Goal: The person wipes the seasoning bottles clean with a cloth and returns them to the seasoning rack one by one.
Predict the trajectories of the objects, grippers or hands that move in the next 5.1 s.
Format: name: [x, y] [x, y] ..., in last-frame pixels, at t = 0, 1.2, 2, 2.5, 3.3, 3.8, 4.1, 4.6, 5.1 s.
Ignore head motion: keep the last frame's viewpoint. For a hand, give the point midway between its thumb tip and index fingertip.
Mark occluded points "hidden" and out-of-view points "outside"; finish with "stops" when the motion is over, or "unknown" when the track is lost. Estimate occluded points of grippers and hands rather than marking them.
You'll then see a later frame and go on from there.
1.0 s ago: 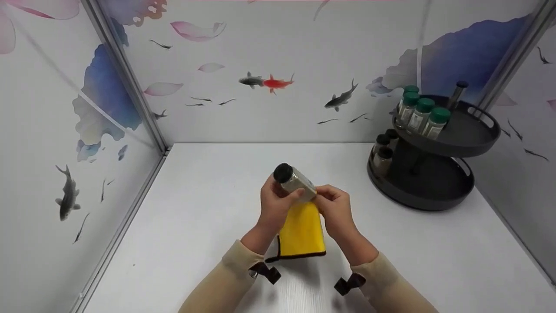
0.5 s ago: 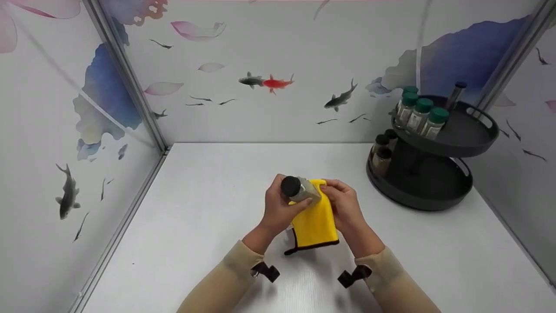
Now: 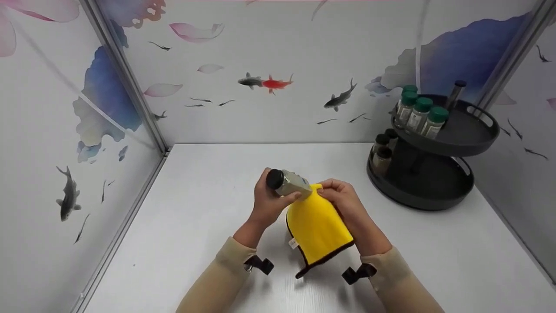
black-capped seasoning bottle: [289, 183] [292, 184] [290, 184] [287, 184] [287, 186] [286, 183] [288, 185] [292, 186] [301, 194]
yellow cloth with black trim: [318, 228] [300, 220] [296, 222] [299, 232] [292, 224] [296, 226] [299, 229] [314, 218] [323, 213]
left hand: [299, 186] [300, 187] [299, 186] [296, 189] [297, 188] [295, 188] [297, 190] [302, 190] [310, 196]
right hand: [320, 189] [315, 190] [313, 192] [311, 197] [312, 194] [315, 197] [315, 198] [339, 195] [343, 190]

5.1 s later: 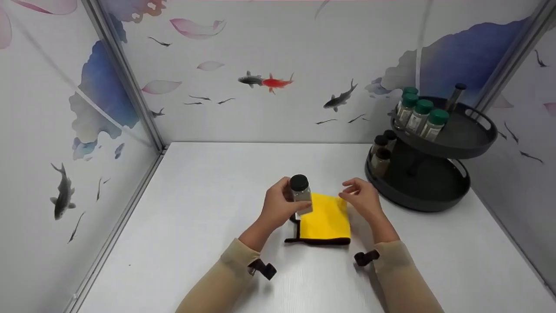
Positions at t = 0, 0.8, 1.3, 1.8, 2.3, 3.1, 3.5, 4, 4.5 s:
black-capped seasoning bottle: [301, 194] [325, 195] [384, 178] [410, 176] [402, 176] [385, 174] [385, 168] [387, 165] [390, 167]
left hand: [311, 196] [333, 200] [361, 196] [377, 181] [396, 177] [391, 178] [392, 169] stops
right hand: [343, 191] [328, 192] [391, 171] [417, 172] [409, 172] [409, 181] [404, 195] stops

